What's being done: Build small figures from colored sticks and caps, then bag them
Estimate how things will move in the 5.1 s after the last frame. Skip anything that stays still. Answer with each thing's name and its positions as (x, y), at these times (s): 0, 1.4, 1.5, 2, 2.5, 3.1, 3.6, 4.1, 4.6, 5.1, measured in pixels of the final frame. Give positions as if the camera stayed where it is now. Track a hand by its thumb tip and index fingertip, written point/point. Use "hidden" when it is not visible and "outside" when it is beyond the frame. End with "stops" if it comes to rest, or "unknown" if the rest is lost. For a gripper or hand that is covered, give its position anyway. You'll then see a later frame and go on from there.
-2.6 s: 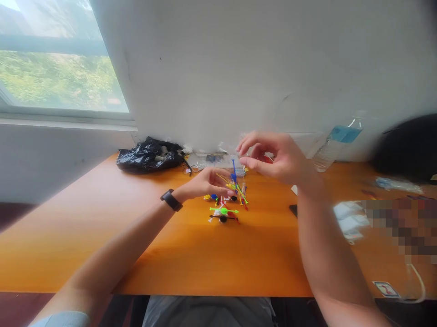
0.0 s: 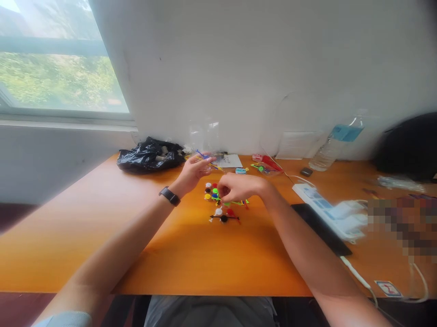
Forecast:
clear plastic bag: (205, 145) (223, 163) (222, 164) (221, 160) (231, 171) (232, 175) (222, 173) (217, 163) (209, 165) (209, 163)
blue stick-and-cap figure: (203, 157) (219, 173) (218, 174) (216, 167) (228, 175) (231, 178) (219, 173) (209, 170) (205, 168) (205, 168)
green stick-and-cap figure: (224, 202) (238, 163) (235, 167) (226, 171) (237, 173) (237, 179) (229, 178) (211, 173) (207, 172) (207, 172)
left hand: (212, 159)/(210, 155) (225, 186)/(228, 170) (225, 184)/(227, 169) (225, 175)/(222, 163) (229, 184)/(222, 153) (219, 185)/(217, 179) (224, 169)/(214, 153) (223, 181)/(211, 151) (216, 176)/(208, 153) (216, 176)/(209, 155)
right hand: (225, 202)/(228, 201) (237, 146)/(238, 149) (238, 145)/(237, 146) (231, 151)/(230, 133) (235, 159)/(240, 163) (237, 161)/(242, 165) (227, 163)/(228, 169) (216, 168)/(211, 154) (221, 185)/(223, 188) (234, 217)/(231, 211)

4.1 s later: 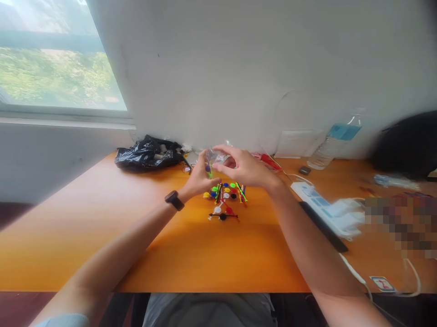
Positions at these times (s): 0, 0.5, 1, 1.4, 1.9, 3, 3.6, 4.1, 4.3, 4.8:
clear plastic bag: (216, 161) (208, 163) (208, 162) (209, 162) (210, 162) (222, 167) (225, 167) (223, 168) stops
red stick-and-cap figure: (229, 211) (229, 211) (229, 211) (230, 211) (231, 211) (248, 153) (242, 150) (244, 159) (240, 162) (222, 164)
left hand: (223, 179)/(210, 149) (215, 174)/(207, 151) (215, 174)/(208, 153) (216, 175)/(210, 154) (216, 176)/(210, 155) (218, 184)/(219, 157) stops
right hand: (215, 166)/(210, 152) (220, 183)/(223, 186) (233, 215)/(230, 209) (231, 217)/(231, 208) (231, 216)/(230, 208) (246, 155)/(254, 159) (242, 153)/(245, 157) (245, 157)/(252, 163) (240, 160)/(244, 165) (229, 161)/(225, 163)

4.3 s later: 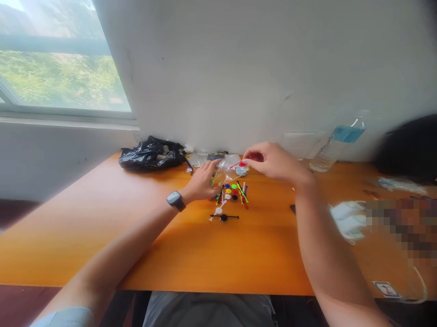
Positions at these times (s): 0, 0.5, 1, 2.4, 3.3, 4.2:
green stick-and-cap figure: (214, 179) (214, 180) (213, 178) hidden (226, 176) (233, 183)
red stick-and-cap figure: (242, 163) (224, 165) (219, 169) (214, 172) (218, 167) (222, 169)
left hand: (221, 185)/(224, 161) (221, 184)/(224, 160) (222, 181)/(222, 158) (226, 177)/(221, 163) (226, 177)/(224, 162) (223, 163)/(227, 173)
right hand: (242, 162)/(246, 166) (231, 162)/(227, 164) (232, 163)/(225, 164) (226, 169)/(222, 178) (232, 156)/(227, 160) (228, 159)/(228, 157)

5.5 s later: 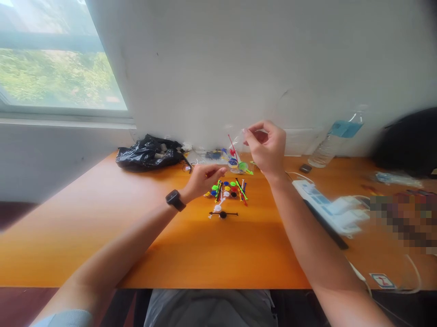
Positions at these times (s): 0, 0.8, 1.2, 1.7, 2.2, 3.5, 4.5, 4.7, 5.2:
clear plastic bag: (237, 154) (214, 165) (210, 163) (211, 164) (210, 165) (220, 181) (223, 182) stops
blue stick-and-cap figure: (233, 163) (203, 163) hidden hidden hidden hidden hidden hidden hidden
green stick-and-cap figure: (242, 166) (219, 170) (217, 169) (217, 172) (217, 173) (227, 190) (227, 195) stops
red stick-and-cap figure: (232, 151) (207, 159) (203, 159) (203, 160) (202, 160) (215, 174) (218, 178) stops
black stick-and-cap figure: (223, 214) (223, 214) (223, 214) (222, 213) (225, 196) (236, 152) (235, 162) (234, 163) (233, 168)
left hand: (226, 169)/(222, 178) (220, 163)/(218, 163) (217, 159)/(211, 155) (218, 163)/(211, 155) (218, 164)/(212, 156) (229, 183)/(226, 155) (232, 189)/(233, 159) stops
right hand: (244, 129)/(248, 136) (218, 160)/(222, 158) (227, 217)/(225, 211) (227, 219)/(226, 212) (231, 202)/(233, 199) (242, 152)/(233, 154) (239, 153)/(232, 154) (241, 154)/(236, 158) (244, 160)/(238, 164)

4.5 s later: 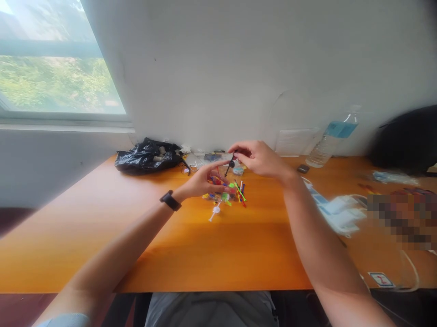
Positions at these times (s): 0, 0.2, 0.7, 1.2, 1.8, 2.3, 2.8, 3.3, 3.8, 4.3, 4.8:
clear plastic bag: (221, 183) (221, 183) (222, 183) (222, 184) (221, 182) (231, 177) (230, 163) (230, 164) (227, 169) stops
blue stick-and-cap figure: hidden hidden hidden hidden hidden (231, 177) (223, 167) stops
green stick-and-cap figure: (225, 196) (225, 196) (226, 196) (226, 198) (226, 192) (233, 187) (229, 178) (231, 184) stops
red stick-and-cap figure: (216, 180) (216, 180) (217, 180) (218, 180) (216, 175) (222, 171) (227, 160) (222, 164) (224, 164) (227, 168) (230, 169)
black stick-and-cap figure: (231, 163) (231, 164) (230, 170) (235, 173) (230, 174) (230, 172) (231, 168) (230, 173) stops
left hand: (229, 190)/(230, 161) (230, 190)/(230, 161) (230, 191)/(232, 163) (231, 192)/(234, 165) (229, 185)/(230, 159) (221, 171)/(222, 149) (227, 184)/(230, 169) (226, 181)/(229, 170) (226, 180)/(226, 174) (227, 182)/(226, 176) (227, 179)/(229, 171)
right hand: (236, 155)/(229, 156) (238, 156)/(233, 160) (241, 162)/(235, 166) (243, 160)/(241, 167) (234, 160)/(235, 163) (237, 161)/(238, 165) (235, 153)/(235, 156) (235, 151)/(234, 155) (233, 148)/(232, 154) (232, 161)/(239, 164) (233, 164)/(242, 167)

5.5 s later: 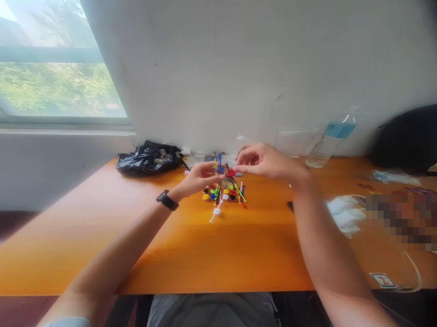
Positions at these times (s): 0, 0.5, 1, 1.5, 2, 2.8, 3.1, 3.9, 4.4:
clear plastic bag: (228, 170) (207, 174) (203, 199) (214, 215) (216, 218) (217, 217) (217, 220) (211, 218) (212, 232)
blue stick-and-cap figure: (220, 168) (197, 174) (195, 196) (204, 211) (206, 215) (205, 214) (206, 216) hidden hidden
green stick-and-cap figure: (229, 183) (217, 198) (205, 211) (207, 231) (208, 234) (208, 234) (208, 236) (213, 227) (216, 241)
red stick-and-cap figure: (231, 172) (207, 175) (204, 198) (212, 216) (213, 221) (213, 220) (213, 222) (213, 227) (212, 231)
black stick-and-cap figure: (229, 178) (218, 195) (207, 210) (211, 230) (212, 234) (211, 233) (210, 236) (218, 227) (222, 240)
white stick-and-cap figure: (216, 212) (216, 212) (217, 206) (238, 188) (235, 193) (223, 204) (218, 216) (210, 214) (208, 229)
left hand: (226, 177)/(228, 170) (212, 183)/(213, 177) (207, 202)/(207, 195) (215, 221)/(216, 210) (215, 227)/(215, 216) (214, 227)/(219, 213) (215, 228)/(218, 218) (216, 215)/(216, 205) (214, 210)/(216, 222)
right hand: (233, 170)/(241, 172) (234, 161)/(234, 159) (220, 208)/(216, 213) (240, 181)/(240, 177) (236, 185)/(238, 181) (230, 194)/(231, 192) (227, 203)/(225, 203) (217, 211)/(216, 208) (219, 203)/(220, 209)

